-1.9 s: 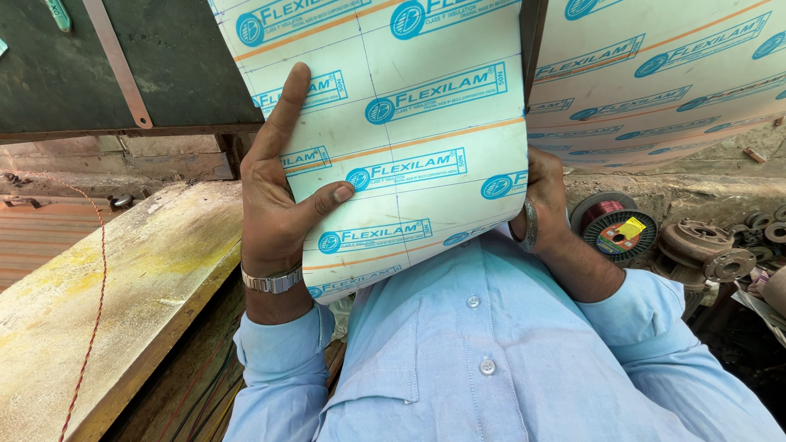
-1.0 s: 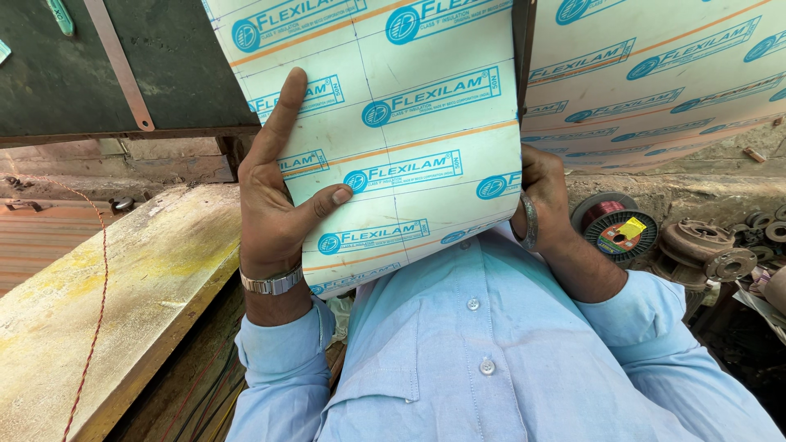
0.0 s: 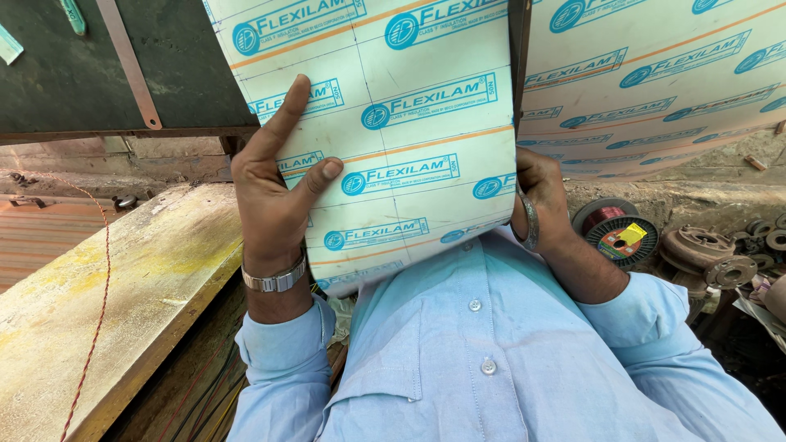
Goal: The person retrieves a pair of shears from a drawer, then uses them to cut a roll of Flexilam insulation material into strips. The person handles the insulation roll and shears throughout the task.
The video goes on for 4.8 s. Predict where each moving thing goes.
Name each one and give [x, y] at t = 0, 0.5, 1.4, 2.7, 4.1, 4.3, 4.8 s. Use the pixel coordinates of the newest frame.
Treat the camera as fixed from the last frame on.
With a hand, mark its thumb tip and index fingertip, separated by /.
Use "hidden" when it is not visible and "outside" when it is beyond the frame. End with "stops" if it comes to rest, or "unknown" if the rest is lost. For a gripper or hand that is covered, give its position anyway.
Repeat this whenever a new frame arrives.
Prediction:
white Flexilam insulation sheet with blue logos: [420, 115] [423, 118] [422, 92] [445, 123] [435, 105] [448, 114] [452, 120]
large metal shears: [518, 76] [519, 65] [524, 50] outside [527, 62] [527, 50] [534, 17]
left hand: [347, 168]/[306, 94] [359, 197]/[303, 110] [350, 166]/[266, 67] [348, 253]/[360, 183] [316, 155]/[314, 117] [318, 180]/[307, 144] [250, 366]/[349, 218]
right hand: [486, 179]/[483, 174] [480, 178]/[475, 149] [498, 170]/[485, 158] [484, 141]/[486, 135] [499, 114]/[494, 120] [501, 106]/[492, 112] [507, 100]/[493, 103]

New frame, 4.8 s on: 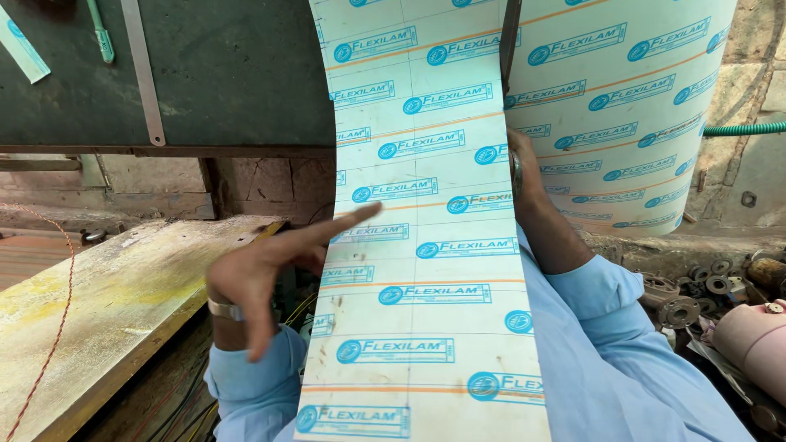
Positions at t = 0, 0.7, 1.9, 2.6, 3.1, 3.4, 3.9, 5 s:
white Flexilam insulation sheet with blue logos: [436, 153] [431, 160] [426, 189] [424, 186] stops
large metal shears: [506, 71] [496, 82] [491, 103] stops
left hand: [244, 352]/[344, 220] [366, 89]/[335, 25] [352, 128]/[306, 57] stops
right hand: [484, 138]/[472, 141] [473, 151]/[470, 147] [467, 177]/[467, 168] [479, 186]/[466, 164] [468, 183]/[468, 172] [469, 190]/[466, 171] [474, 181]/[468, 174] [468, 180]/[466, 170]

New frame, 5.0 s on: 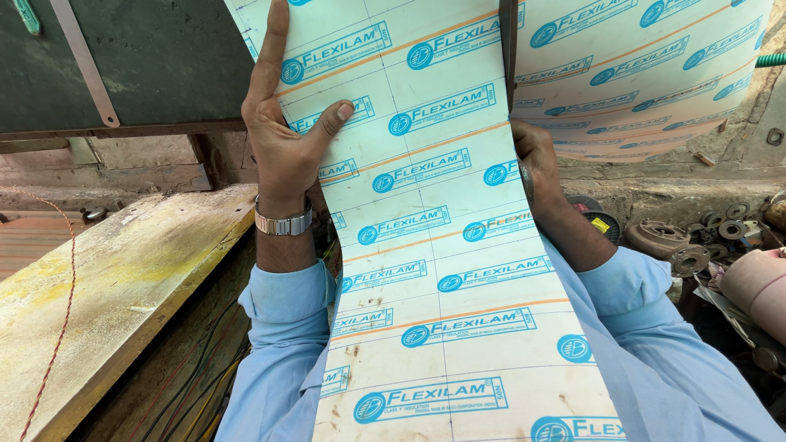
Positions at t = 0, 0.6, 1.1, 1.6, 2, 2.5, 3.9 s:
white Flexilam insulation sheet with blue logos: [435, 162] [436, 163] [436, 161] [436, 162] [435, 162] [436, 160] [433, 178]
left hand: [355, 110]/[287, 32] [353, 112]/[285, 32] [353, 110]/[282, 30] [352, 111]/[282, 31] [354, 111]/[283, 30] [351, 109]/[280, 29] [357, 129]/[289, 45]

